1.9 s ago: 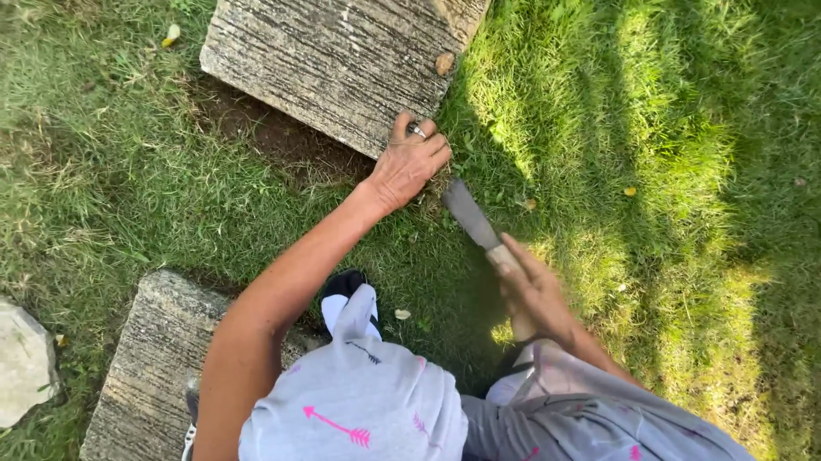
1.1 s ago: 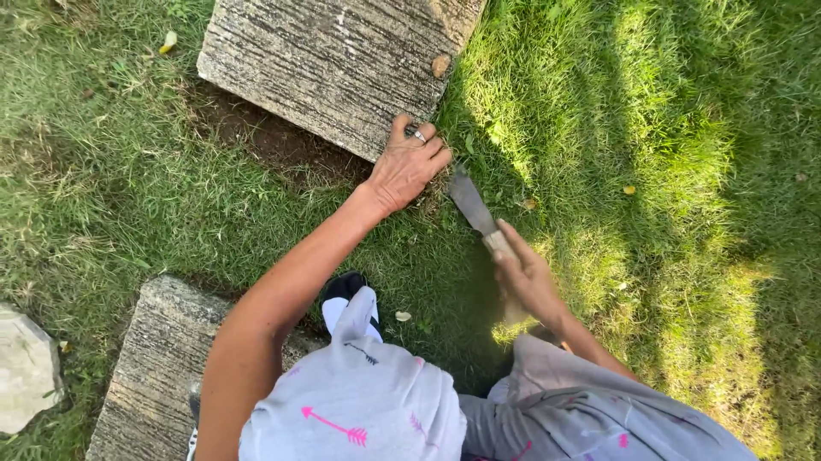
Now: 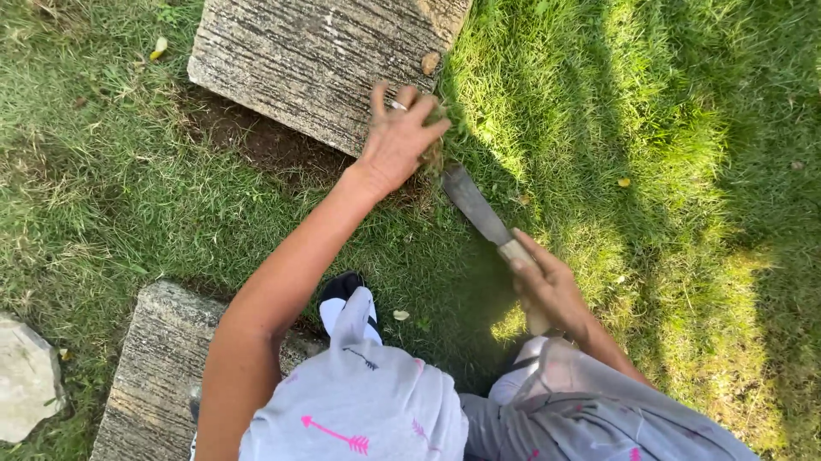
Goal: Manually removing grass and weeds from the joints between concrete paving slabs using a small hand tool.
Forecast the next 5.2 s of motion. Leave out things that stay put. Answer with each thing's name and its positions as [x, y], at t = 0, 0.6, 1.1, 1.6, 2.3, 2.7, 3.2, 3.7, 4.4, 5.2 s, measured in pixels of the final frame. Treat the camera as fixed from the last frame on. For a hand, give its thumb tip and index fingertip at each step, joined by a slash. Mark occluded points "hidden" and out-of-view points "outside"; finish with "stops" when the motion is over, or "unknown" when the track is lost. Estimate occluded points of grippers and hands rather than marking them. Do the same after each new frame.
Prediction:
wooden-handled knife: [498, 236] [489, 226] [483, 222] [477, 221] [472, 232] [487, 240] [484, 231] [483, 236] [484, 228] [494, 229]
clump of grass and weeds: [432, 141] [428, 153] [431, 154] [433, 152] [426, 173] [425, 130] [439, 159] [439, 163] [440, 153] [449, 151]
left hand: [429, 143]/[452, 126] [418, 145]/[428, 155] [419, 154]/[434, 147] [422, 142]/[432, 146] [410, 157]/[427, 157] [432, 138]/[430, 130] [420, 155]/[432, 155] [416, 147]/[436, 148] [417, 150]/[441, 140] [427, 131]/[442, 142]
right hand: [517, 266]/[513, 233] [497, 252]/[499, 216] [494, 255]/[488, 222] [486, 246]/[486, 211] [482, 254]/[479, 218] [504, 271]/[502, 237] [492, 254]/[493, 218] [494, 257]/[492, 226] [494, 253]/[495, 218] [502, 252]/[506, 217]

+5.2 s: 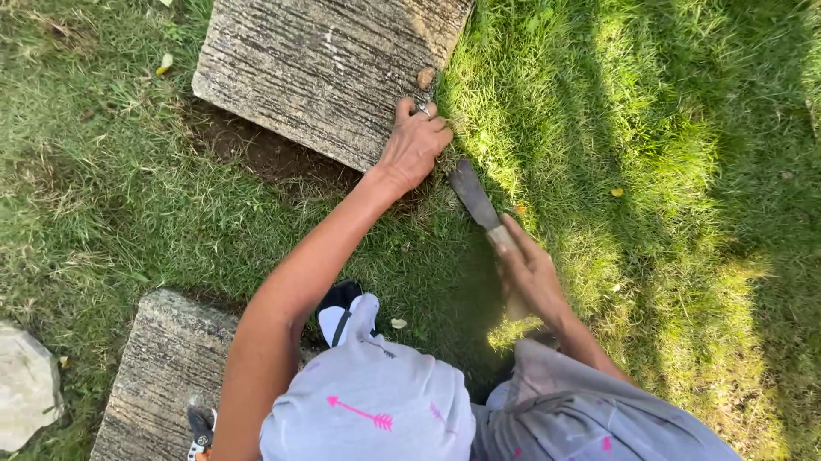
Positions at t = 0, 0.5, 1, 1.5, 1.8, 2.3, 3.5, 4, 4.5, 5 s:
wooden-handled knife: [493, 227] [496, 229] [490, 227] [476, 225] [490, 233] [493, 220] [493, 216] [494, 223] [499, 217] [492, 202]
left hand: [426, 134]/[441, 145] [418, 137]/[436, 149] [423, 140]/[437, 147] [431, 138]/[449, 144] [426, 137]/[444, 142] [427, 133]/[448, 140] [440, 131]/[446, 138] [434, 128]/[445, 134] [427, 126]/[449, 126] [433, 136]/[446, 135]
right hand: [501, 249]/[504, 215] [509, 250]/[507, 221] [498, 251]/[502, 217] [485, 250]/[486, 213] [496, 261]/[505, 226] [500, 247]/[506, 210] [498, 245]/[504, 212] [504, 247]/[504, 215] [507, 246]/[515, 213] [495, 227]/[502, 191]

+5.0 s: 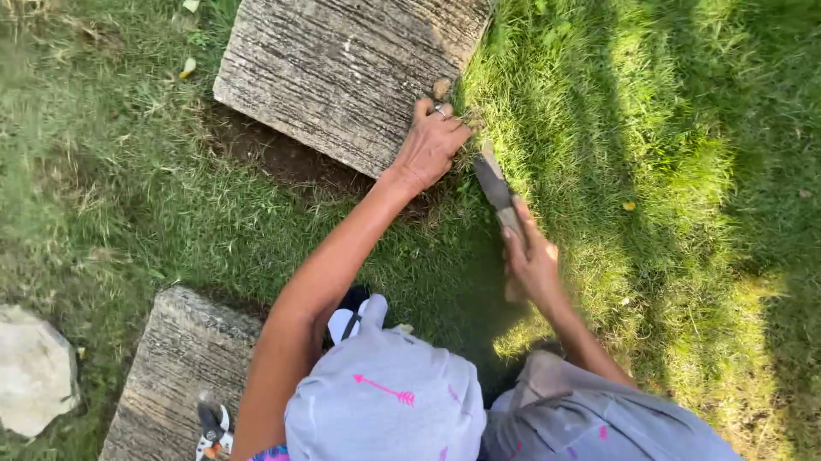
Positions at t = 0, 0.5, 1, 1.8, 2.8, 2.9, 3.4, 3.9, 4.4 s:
wooden-handled knife: [504, 209] [502, 224] [493, 229] [506, 223] [511, 245] [499, 238] [514, 242] [526, 249] [526, 251]
clump of grass and weeds: [463, 150] [462, 155] [461, 150] [461, 141] [465, 166] [465, 168] [452, 140] [454, 165] [456, 159]
left hand: [448, 143]/[461, 142] [444, 139]/[459, 143] [443, 142]/[461, 139] [442, 142]/[459, 131] [451, 167]/[444, 163] [451, 172]/[452, 164] [442, 164]/[442, 158] [437, 194]/[447, 157] [443, 178]/[450, 171]
right hand: [506, 233]/[515, 198] [506, 247]/[508, 217] [500, 249]/[502, 218] [513, 246]/[517, 211] [520, 270]/[520, 239] [502, 255]/[504, 222] [523, 266]/[526, 236] [538, 274]/[535, 243] [539, 277]/[537, 245]

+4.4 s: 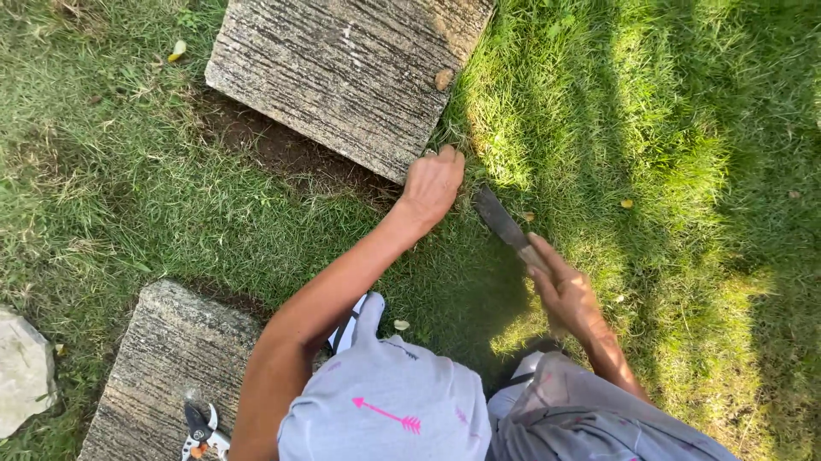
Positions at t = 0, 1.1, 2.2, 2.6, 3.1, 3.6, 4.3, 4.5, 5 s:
wooden-handled knife: [521, 246] [479, 247] [501, 249] [514, 253] [478, 241] [473, 236] [527, 204] [519, 225] [465, 244]
clump of grass and weeds: [452, 151] [402, 244] [411, 206] [446, 243] [354, 201] [110, 163] [98, 185] [103, 180] [103, 180]
left hand: [437, 171]/[445, 163] [402, 251]/[395, 247] [395, 210]/[394, 198] [435, 246]/[438, 243] [332, 209]/[335, 200] [108, 161]/[117, 160] [64, 131]/[44, 138] [227, 121]/[193, 90] [353, 191]/[334, 160]
right hand: [533, 272]/[532, 240] [496, 271]/[486, 238] [521, 274]/[512, 242] [531, 278]/[524, 247] [498, 266]/[488, 231] [497, 263]/[485, 230] [541, 237]/[543, 206] [542, 258]/[540, 232] [502, 269]/[477, 246]

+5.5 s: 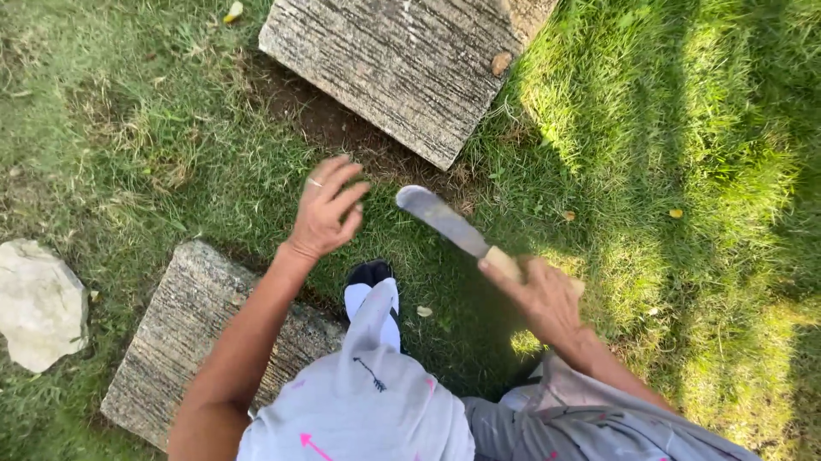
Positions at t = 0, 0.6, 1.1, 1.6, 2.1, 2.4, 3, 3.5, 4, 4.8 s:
wooden-handled knife: [478, 248] [458, 218] [452, 201] [460, 221] [461, 221] [457, 203] [405, 206] [380, 205] [352, 187] [382, 176]
left hand: [359, 202]/[366, 187] [378, 149]/[373, 134] [366, 178]/[366, 177] [359, 139]/[355, 132] [375, 156]/[370, 145] [337, 166]/[346, 166] [341, 184]/[341, 179] [169, 142]/[178, 138] [290, 104]/[290, 90] [209, 91]/[199, 93]
right hand: [505, 289]/[479, 270] [485, 265]/[458, 231] [478, 240]/[460, 208] [492, 263]/[474, 231] [491, 269]/[468, 235] [487, 244]/[463, 213] [445, 245]/[417, 213] [421, 242]/[387, 213] [397, 227]/[357, 195] [416, 217]/[383, 190]

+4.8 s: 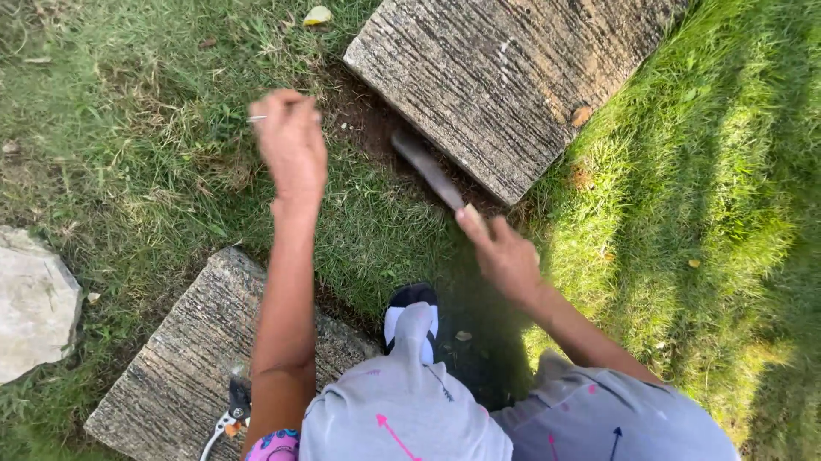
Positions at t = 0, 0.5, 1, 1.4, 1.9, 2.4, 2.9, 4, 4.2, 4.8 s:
wooden-handled knife: [455, 202] [506, 261] [593, 294] [604, 275] [614, 284] [605, 282] [639, 309] [502, 243] [503, 238] [494, 272]
left hand: [311, 105]/[303, 106] [452, 189]/[451, 170] [419, 217]/[418, 215] [506, 237]/[526, 223] [575, 186]/[565, 192] [606, 170]/[588, 177] [570, 205]/[581, 165] [556, 175]/[551, 176] [554, 172]/[549, 173] [550, 172]/[542, 175]
right hand: [482, 244]/[459, 217] [540, 298]/[512, 278] [626, 339]/[614, 297] [618, 308]/[613, 292] [633, 319]/[623, 279] [616, 333]/[597, 279] [655, 353]/[625, 340] [486, 267]/[500, 245] [488, 255]/[507, 234] [461, 308]/[493, 280]

